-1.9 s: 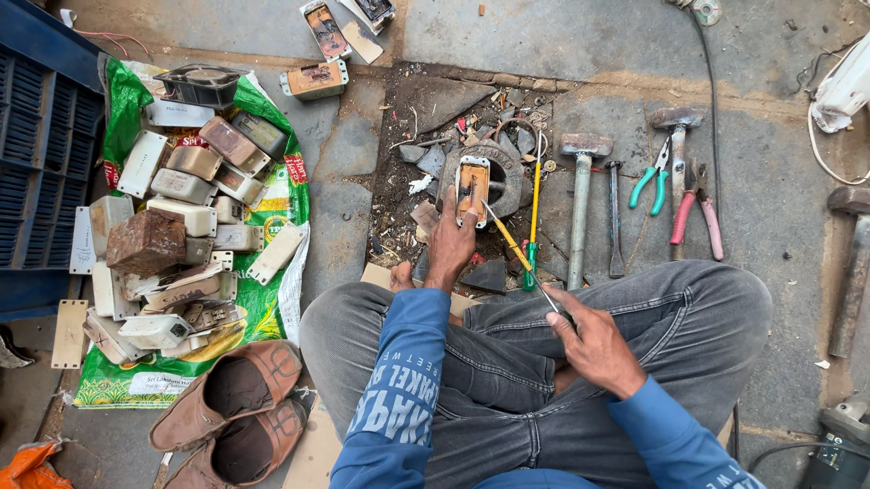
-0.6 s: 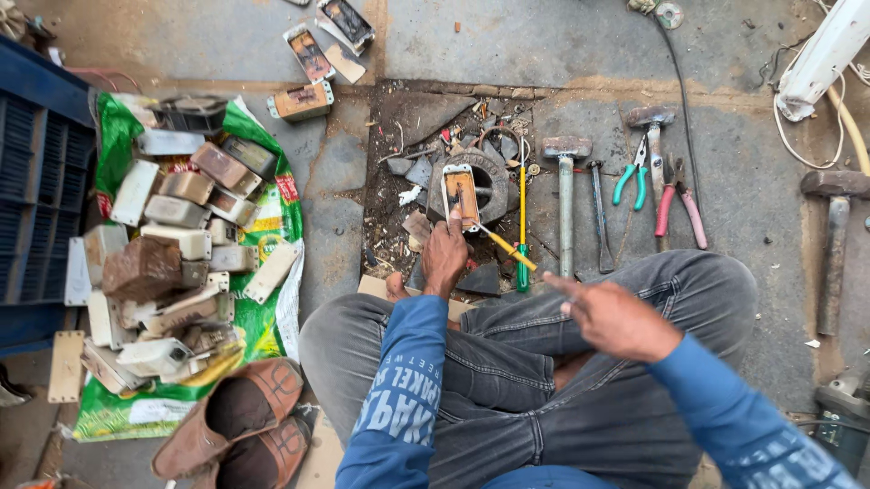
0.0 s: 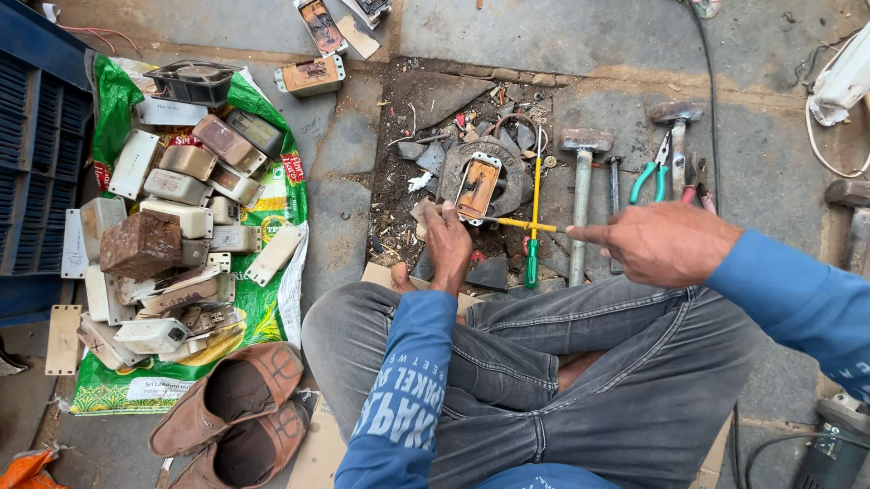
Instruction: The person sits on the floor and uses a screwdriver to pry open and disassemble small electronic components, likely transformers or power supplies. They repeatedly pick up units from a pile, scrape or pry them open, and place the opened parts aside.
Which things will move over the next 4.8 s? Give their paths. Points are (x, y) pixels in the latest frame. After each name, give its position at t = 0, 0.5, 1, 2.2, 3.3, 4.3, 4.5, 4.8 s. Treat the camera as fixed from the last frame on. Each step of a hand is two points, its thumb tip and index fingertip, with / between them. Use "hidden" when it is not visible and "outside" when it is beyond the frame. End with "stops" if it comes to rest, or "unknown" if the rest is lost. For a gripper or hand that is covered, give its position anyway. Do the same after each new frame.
white plastic ballast with orange-brown filling: (477, 189) (477, 190) (478, 190) (470, 185) (459, 192) (462, 198) (453, 198) (453, 191)
long screwdriver with yellow shaft and dark green handle: (560, 230) (557, 246) (556, 231) (525, 262) (532, 224) (511, 198) (520, 183) (513, 167)
left hand: (448, 201)/(446, 209) (454, 209)/(453, 211) (456, 207)/(460, 213) (453, 209)/(453, 217) (478, 193)/(451, 170) (418, 170)/(456, 162) (419, 178)/(449, 158) (414, 168)/(441, 141)
right hand: (621, 257)/(571, 228) (592, 269)/(566, 244) (596, 251)/(570, 231) (556, 310)/(538, 269) (553, 256)/(550, 247) (518, 209)/(508, 193) (516, 196)/(503, 184) (508, 181)/(497, 151)

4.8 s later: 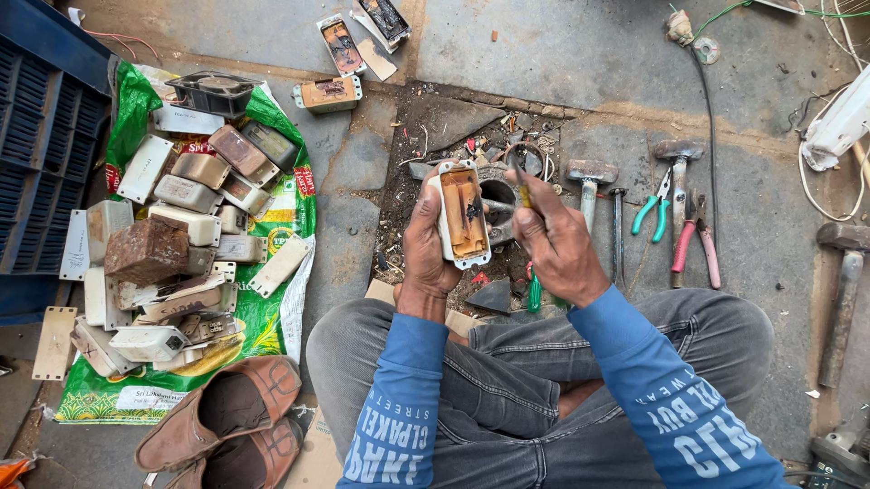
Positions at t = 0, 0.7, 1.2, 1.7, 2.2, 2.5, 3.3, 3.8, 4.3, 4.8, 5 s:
white plastic ballast with orange-brown filling: (462, 213) (451, 216) (434, 205) (434, 211) (448, 212) (456, 205) (457, 201) (466, 206) stops
long screwdriver with yellow shaft and dark green handle: (523, 194) (601, 264) (602, 309) (491, 260) (549, 314) (538, 294) (532, 294) (533, 297) (538, 294) (527, 302) (528, 302)
left hand: (426, 189)/(453, 165) (412, 189)/(434, 172) (392, 178)/(414, 156) (389, 191)/(429, 183) (436, 189)/(435, 187) (453, 196)/(434, 185) (436, 169)/(431, 157) (446, 172)/(460, 173) stops
right hand: (519, 207)/(508, 178) (507, 235)/(469, 186) (522, 270)/(478, 221) (495, 266)/(470, 230) (532, 313)/(529, 314) (542, 333)/(532, 316) (555, 350)/(547, 309) (560, 377)/(552, 321) (575, 358)/(562, 317) (553, 369)/(546, 329) (556, 370)/(549, 330)

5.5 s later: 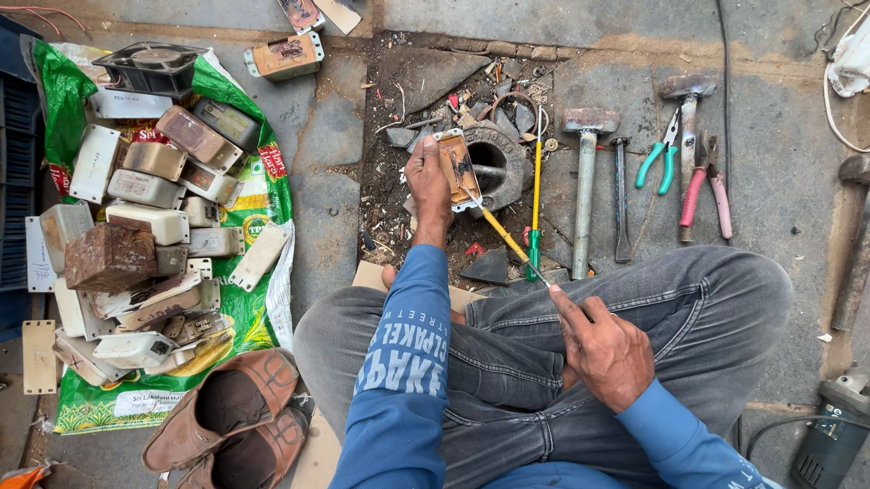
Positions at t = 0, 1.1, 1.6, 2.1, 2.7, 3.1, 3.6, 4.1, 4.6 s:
long screwdriver with yellow shaft and dark green handle: (527, 261) (518, 262) (518, 266) (547, 228) (548, 188) (555, 195) (548, 206) (505, 181) (552, 208)
left hand: (428, 137)/(443, 135) (425, 141)/(443, 139) (431, 137)/(448, 137) (441, 131)/(458, 136) (445, 134)/(443, 123) (445, 130)/(446, 117) (445, 131)/(451, 122) (448, 133)/(456, 125) (450, 129)/(458, 121)
right hand: (562, 324)/(552, 289) (549, 321)/(547, 293) (540, 323)/(540, 294) (611, 275)/(582, 248) (655, 214)/(595, 186) (626, 220)/(600, 204) (636, 248)/(588, 219) (554, 216)/(556, 221) (617, 248)/(593, 225)

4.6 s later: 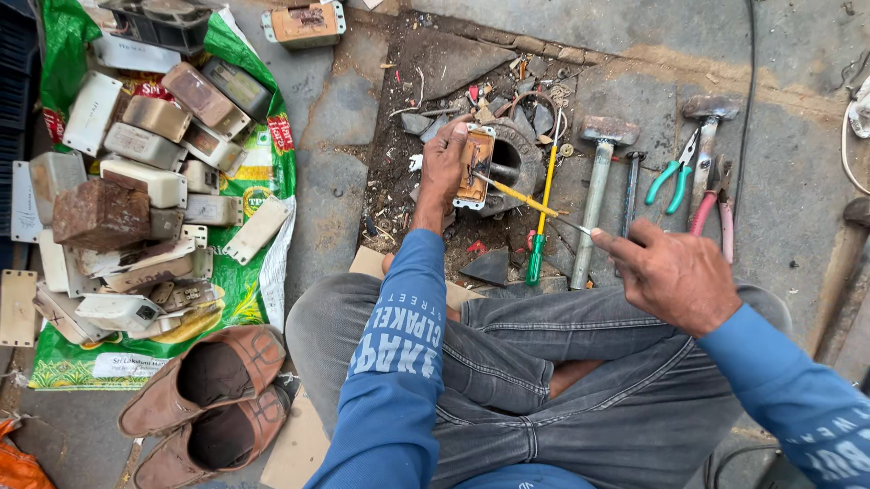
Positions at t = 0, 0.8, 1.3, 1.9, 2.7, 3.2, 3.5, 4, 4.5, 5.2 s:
long screwdriver with yellow shaft and dark green handle: (559, 216) (535, 243) (521, 249) (511, 243) (538, 265) (541, 260) (545, 258) (549, 253) (552, 255) (547, 241)
left hand: (465, 122)/(473, 114) (456, 123)/(466, 113) (457, 125)/(470, 133) (459, 126)/(459, 126) (463, 132)/(470, 129) (464, 128)/(472, 125) (464, 128)/(472, 128) (465, 129)/(473, 131) stops
right hand: (619, 264)/(598, 238) (565, 303)/(564, 270) (540, 306)/(544, 281) (511, 295)/(520, 265) (563, 329)/(565, 294) (578, 322)/(571, 285) (580, 325)/(574, 283) (589, 318)/(580, 274) (592, 322)/(580, 274) (592, 301)/(573, 263)

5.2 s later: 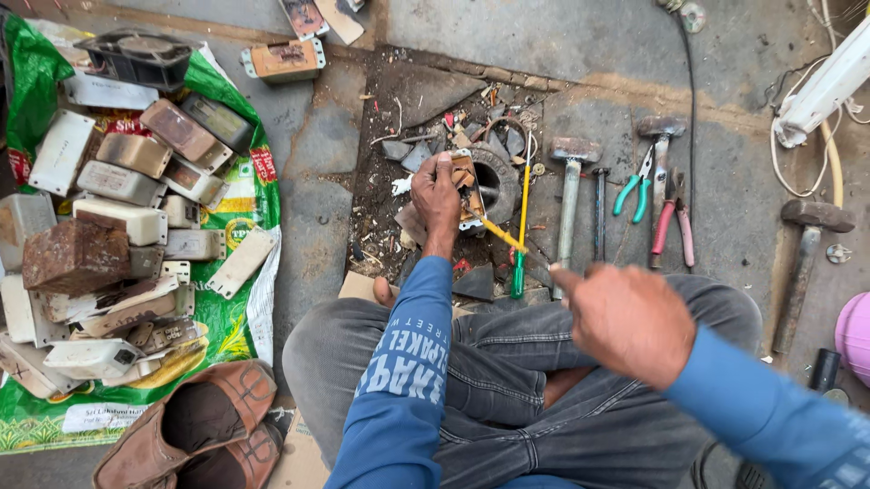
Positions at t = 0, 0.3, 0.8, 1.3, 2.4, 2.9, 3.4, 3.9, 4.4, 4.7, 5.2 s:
white plastic ballast with orange-brown filling: (466, 190) (466, 187) (461, 186) (460, 184) (459, 197) (443, 194) (419, 155) (422, 150) (420, 173) (413, 171) (418, 183)
long screwdriver with yellow shaft and dark green handle: (530, 254) (514, 288) (527, 248) (498, 281) (535, 254) (523, 254) (522, 251) (518, 250) (514, 252) (514, 247) (503, 248)
left hand: (445, 157)/(448, 158) (443, 157)/(446, 157) (440, 151)/(448, 152) (430, 150)/(434, 146) (462, 214)/(440, 215) (435, 196)/(415, 195) (432, 184)/(392, 160) (427, 191)/(400, 161) (418, 201)/(393, 169) (421, 184)/(401, 173) (389, 191)/(421, 202)
right hand: (578, 307)/(556, 273) (531, 348)/(526, 307) (573, 291)/(557, 264) (511, 339)/(513, 307) (536, 295)/(535, 272) (524, 297)/(526, 273) (522, 298)/(525, 275) (519, 297)/(519, 275) (515, 295)/(517, 272) (516, 298)/(515, 273) (512, 306)/(512, 274)

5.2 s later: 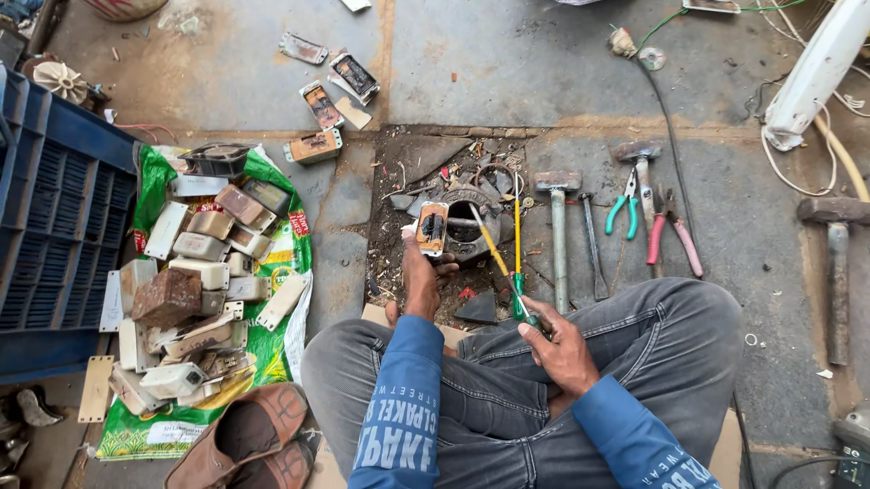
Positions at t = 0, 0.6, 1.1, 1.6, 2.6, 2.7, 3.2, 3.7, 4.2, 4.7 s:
white plastic ballast with orange-brown filling: (432, 228) (452, 233) (454, 234) (454, 232) (464, 229) (464, 228) (458, 224) (447, 221) (455, 229) (454, 229)
long screwdriver with yellow shaft and dark green handle: (507, 274) (503, 279) (508, 275) (502, 274) (495, 263) (492, 269) (484, 280) (481, 272) (515, 270) (510, 279)
left hand: (406, 238)/(437, 245) (453, 242)/(427, 244) (467, 259)/(435, 234) (469, 259)/(432, 232) (480, 257)/(445, 234) (479, 256)/(445, 233) (463, 257)/(440, 235) (465, 254)/(435, 238) (454, 257)/(430, 229) (445, 252)/(424, 226)
right hand: (521, 329)/(521, 299) (527, 332)/(521, 298) (541, 321)/(526, 288) (527, 326)/(519, 298) (514, 303)/(508, 277) (510, 316)/(504, 286) (496, 332)/(494, 297) (495, 324)/(492, 291) (534, 318)/(530, 285) (544, 325)/(528, 289)

